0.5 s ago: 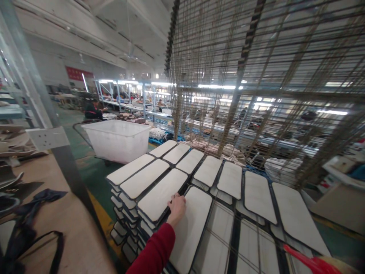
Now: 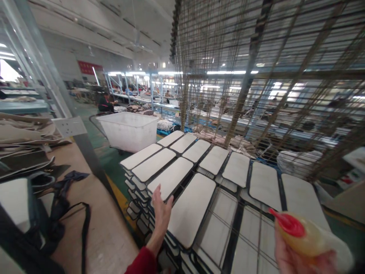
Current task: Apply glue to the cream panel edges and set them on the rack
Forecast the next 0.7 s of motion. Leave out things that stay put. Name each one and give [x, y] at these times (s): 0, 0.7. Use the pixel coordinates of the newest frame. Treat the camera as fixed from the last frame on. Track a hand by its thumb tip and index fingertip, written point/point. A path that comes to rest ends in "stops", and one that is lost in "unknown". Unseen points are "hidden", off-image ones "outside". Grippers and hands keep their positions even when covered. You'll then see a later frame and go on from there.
left hand: [171, 196]/[162, 187] [175, 232]/[174, 227]

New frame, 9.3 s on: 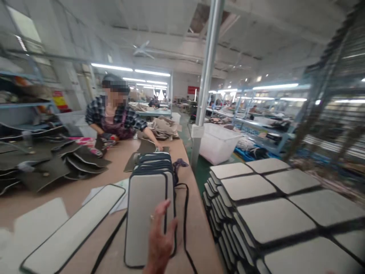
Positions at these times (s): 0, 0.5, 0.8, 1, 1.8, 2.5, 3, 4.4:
glue squeeze bottle with red nozzle: hidden hidden hidden [292, 224] outside outside outside outside
cream panel with dark trim: [145, 219] [145, 219] [154, 222] [162, 236] outside outside [183, 267] [179, 268]
left hand: [176, 218]/[171, 204] [140, 187]/[135, 176] [141, 204]/[140, 195] [164, 208]/[171, 199] outside outside outside [235, 249]/[241, 257]

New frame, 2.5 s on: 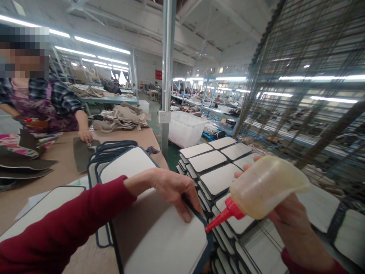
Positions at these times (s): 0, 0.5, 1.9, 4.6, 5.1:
glue squeeze bottle with red nozzle: [265, 187] [269, 188] [262, 198] hidden [246, 179]
cream panel with dark trim: [151, 225] [150, 222] [147, 224] [160, 209] [158, 211]
left hand: [191, 235]/[207, 226] [185, 212]/[200, 211] [184, 193]/[191, 198] [176, 162]/[174, 162] [172, 161]/[168, 162]
right hand: [280, 189]/[262, 160] [282, 196]/[270, 167] [270, 203]/[262, 177] unknown

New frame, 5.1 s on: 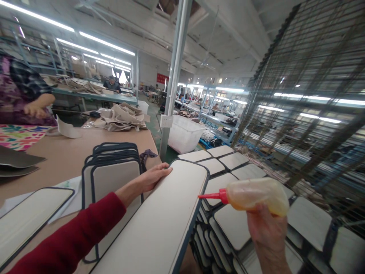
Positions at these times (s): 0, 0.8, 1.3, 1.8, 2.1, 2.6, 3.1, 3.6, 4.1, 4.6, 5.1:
glue squeeze bottle with red nozzle: [254, 196] [244, 203] [245, 209] [247, 218] [250, 223] [251, 229] [249, 229] [258, 234] [275, 234] [294, 234] [315, 234]
cream panel with dark trim: [157, 225] [149, 234] [151, 232] [159, 224] [162, 220] [165, 213] [165, 208] [166, 193] [177, 186] [185, 182] [188, 187]
left hand: [176, 170]/[170, 170] [173, 171]/[167, 173] [173, 167]/[168, 169] [175, 165]/[172, 167] [172, 165]/[175, 166] [173, 163]/[175, 166] [170, 162]/[172, 165] [161, 159]/[164, 160] [162, 155]/[165, 157] [168, 154]/[170, 156] [171, 154]/[171, 153]
right hand: [258, 197]/[261, 193] [249, 205]/[251, 193] [250, 211]/[251, 194] [253, 220]/[253, 200] [257, 227]/[253, 203] [258, 236]/[253, 209] [256, 234]/[249, 207] [259, 235]/[260, 215] unknown

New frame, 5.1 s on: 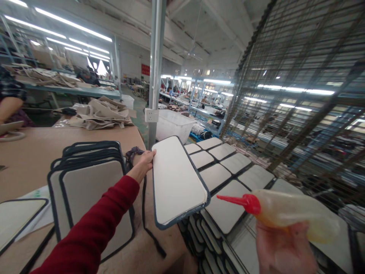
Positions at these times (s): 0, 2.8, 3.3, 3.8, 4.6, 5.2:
glue squeeze bottle with red nozzle: [290, 213] [212, 208] [218, 211] [238, 231] [320, 201] [338, 222]
cream panel with dark trim: [177, 181] [197, 188] [202, 191] [190, 191] [189, 206] [190, 206]
left hand: [158, 150]/[158, 149] [168, 187]/[173, 180] [183, 185]/[181, 169] [196, 179]/[203, 170] [197, 186]/[206, 185] [197, 187]/[209, 183]
right hand: [298, 215]/[296, 201] [222, 211]/[215, 203] [229, 210]/[220, 202] [253, 229]/[237, 218] [332, 205]/[324, 188] [363, 233]/[343, 200]

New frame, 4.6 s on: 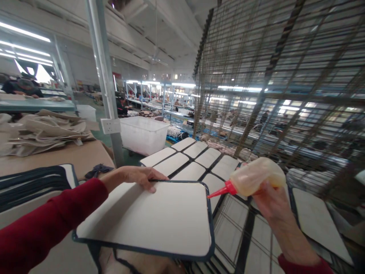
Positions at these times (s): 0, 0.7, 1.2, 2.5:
glue squeeze bottle with red nozzle: [255, 177] [265, 190] [268, 196] [279, 206]
right hand: [260, 178]/[257, 165] [275, 194]/[268, 172] [277, 200]/[265, 176] [288, 210]/[284, 189]

